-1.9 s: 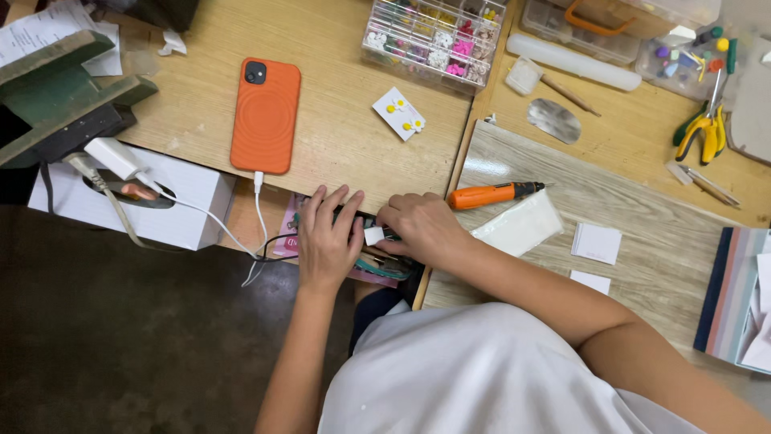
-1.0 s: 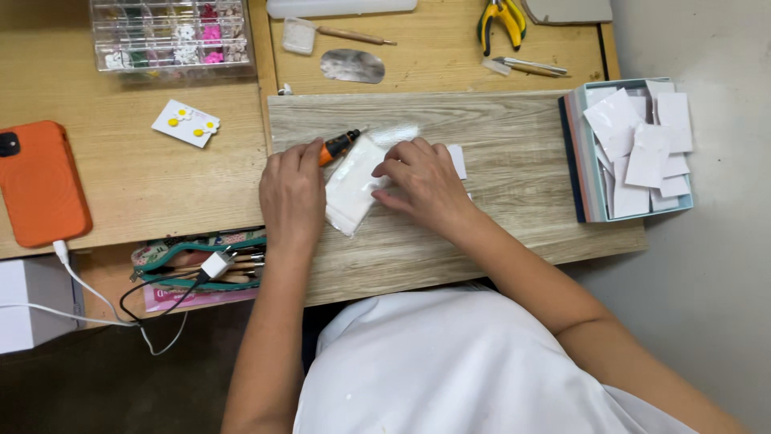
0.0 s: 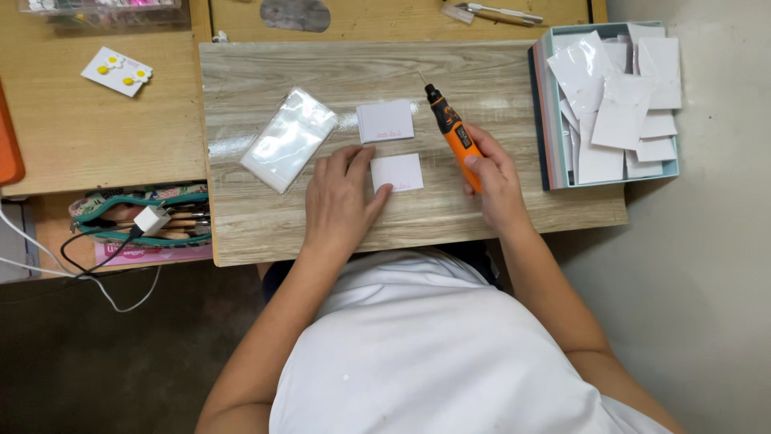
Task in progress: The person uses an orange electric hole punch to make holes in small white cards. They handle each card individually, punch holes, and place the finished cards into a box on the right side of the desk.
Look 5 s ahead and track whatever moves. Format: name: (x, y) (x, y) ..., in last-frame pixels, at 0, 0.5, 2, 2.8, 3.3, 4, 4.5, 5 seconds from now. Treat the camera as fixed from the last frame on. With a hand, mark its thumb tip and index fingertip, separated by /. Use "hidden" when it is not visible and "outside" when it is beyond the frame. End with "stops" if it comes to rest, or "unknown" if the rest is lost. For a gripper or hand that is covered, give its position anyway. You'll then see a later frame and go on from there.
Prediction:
orange electric hole punch pen: (455, 136) (484, 122) (444, 193) (440, 194) (440, 194) (468, 175) (480, 168) (481, 159)
left hand: (386, 185)/(371, 150) (386, 193)/(374, 159) (387, 198)/(374, 165) (389, 197)/(374, 166) (388, 198)/(375, 165) (388, 200)/(376, 165) (387, 199)/(379, 174) (387, 198)/(380, 173)
right hand: (467, 152)/(460, 126) (491, 145)/(511, 128) (443, 159)/(426, 149) (436, 160)/(417, 151) (437, 161)/(418, 150) (461, 132)/(451, 118) (473, 142)/(460, 135) (481, 133)/(463, 126)

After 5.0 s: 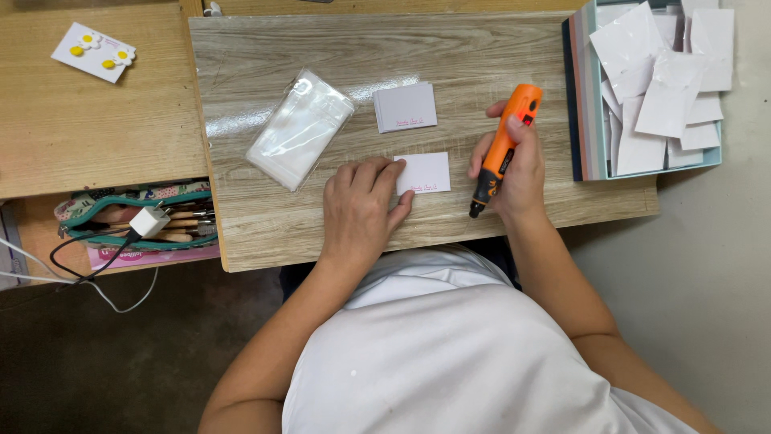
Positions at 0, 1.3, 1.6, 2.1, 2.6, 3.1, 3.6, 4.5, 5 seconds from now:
orange electric hole punch pen: (505, 145) (480, 127) (473, 130) (478, 126) (505, 115) (474, 124) (474, 126) (470, 127) (461, 142)
right hand: (515, 119)/(492, 110) (445, 137)/(448, 126) (440, 142)/(444, 131) (443, 135)/(447, 127) (476, 118)/(475, 109) (437, 136)/(442, 126) (437, 138)/(442, 126) (437, 140)/(440, 128) (421, 154)/(431, 143)

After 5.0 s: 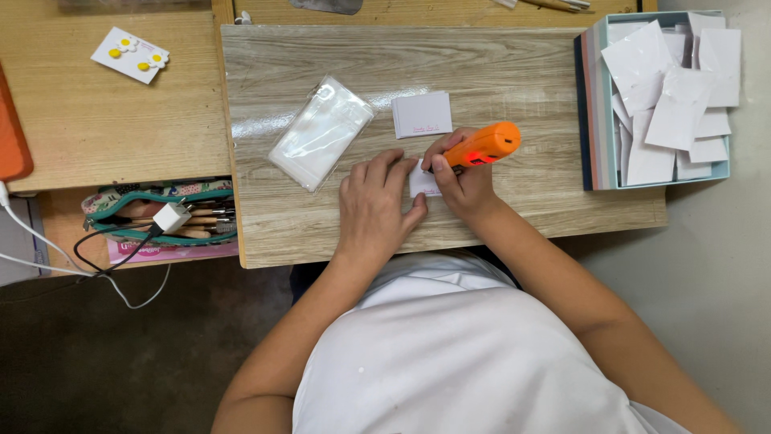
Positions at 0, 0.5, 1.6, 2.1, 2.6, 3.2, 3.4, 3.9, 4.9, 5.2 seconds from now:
orange electric hole punch pen: (476, 148) (456, 169) (521, 117) (520, 115) (520, 115) (518, 116) (518, 119) (497, 149) (519, 135) (486, 146)
right hand: (437, 159)/(446, 149) (418, 172)/(431, 159) (498, 119)/(497, 113) (496, 119)/(494, 114) (494, 119)/(492, 113) (491, 119)/(491, 114) (488, 125)/(489, 118) (454, 156)/(466, 146) (523, 127)/(487, 146) (505, 116)/(475, 104)

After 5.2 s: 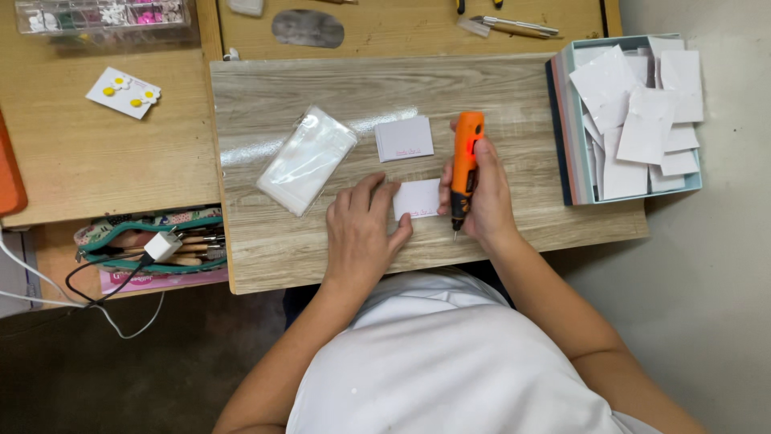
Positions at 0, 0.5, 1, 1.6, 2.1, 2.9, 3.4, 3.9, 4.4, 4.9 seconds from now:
orange electric hole punch pen: (465, 166) (461, 185) (468, 181) (509, 179) (475, 238) (473, 244) (469, 245) (466, 244) stops
small white card: (418, 199) (416, 200) (419, 203) (395, 187) (399, 185) (406, 187) stops
left hand: (405, 217)/(395, 185) (413, 225)/(396, 181) (407, 221)/(394, 187) (393, 210)/(385, 185) (396, 203)/(391, 186) (400, 209)/(398, 187) stops
right hand: (480, 139)/(453, 128) (469, 149)/(447, 142) (478, 143)/(451, 138) (534, 158)/(469, 162) (416, 225)/(416, 193) (410, 216)/(422, 209) stops

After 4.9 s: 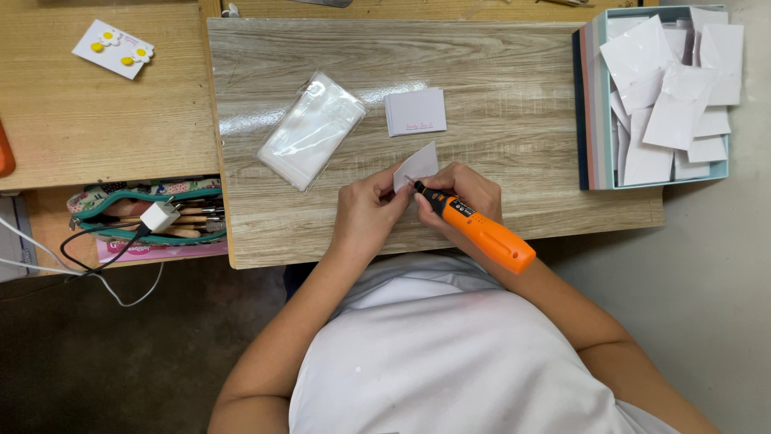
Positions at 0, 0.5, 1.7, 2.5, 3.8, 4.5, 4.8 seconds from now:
orange electric hole punch pen: (475, 225) (493, 222) (492, 221) (509, 222) (487, 223) (489, 163) (474, 164)
small white card: (416, 166) (414, 168) (403, 175) (406, 177) (406, 184) (427, 184) (421, 183)
left hand: (408, 189)/(407, 163) (409, 187)/(406, 165) (408, 192)/(410, 161) (401, 190)/(405, 177) (412, 184)/(406, 173) (420, 184)/(410, 148) (429, 204)/(412, 152)
right hand: (417, 193)/(429, 186) (431, 190)/(445, 184) (429, 182)/(443, 178) (456, 171)/(466, 164) (427, 180)/(438, 165) (509, 135)/(470, 132) (489, 133)/(462, 113)

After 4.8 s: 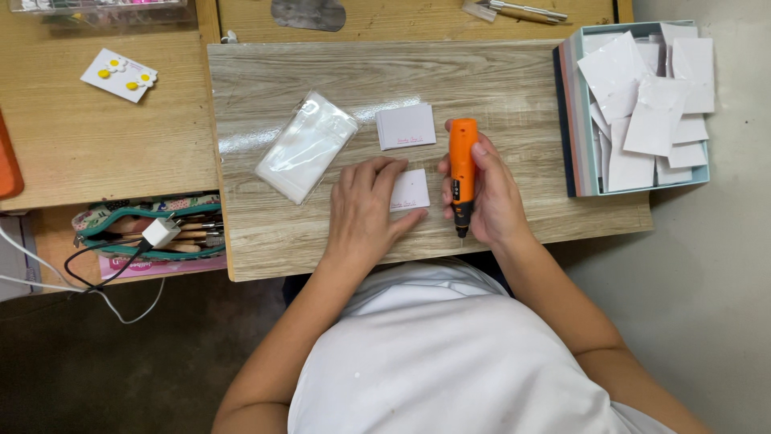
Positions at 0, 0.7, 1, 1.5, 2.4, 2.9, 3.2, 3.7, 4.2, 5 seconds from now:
orange electric hole punch pen: (463, 174) (441, 188) (434, 178) (434, 181) (422, 187) (421, 196) (422, 194) (416, 198) (502, 142) (500, 148)
small white card: (406, 190) (378, 195) (378, 195) (378, 195) (378, 195) (378, 195) (378, 195) (378, 195) (396, 190) (398, 192)
left hand: (422, 214)/(404, 164) (446, 238)/(414, 218) (445, 234)/(414, 226) (436, 230)/(422, 224) (416, 204)/(429, 220) (431, 219)/(439, 235) (433, 215)/(440, 233) (431, 218)/(440, 231) (391, 211)/(387, 177) (390, 211)/(392, 174)
right hand: (476, 144)/(450, 126) (456, 146)/(441, 144) (443, 153)/(431, 143) (452, 159)/(425, 127) (436, 159)/(422, 125) (425, 168)/(401, 151) (426, 163)/(402, 150) (418, 165)/(403, 146) (480, 138)/(502, 98) (410, 209)/(409, 173)

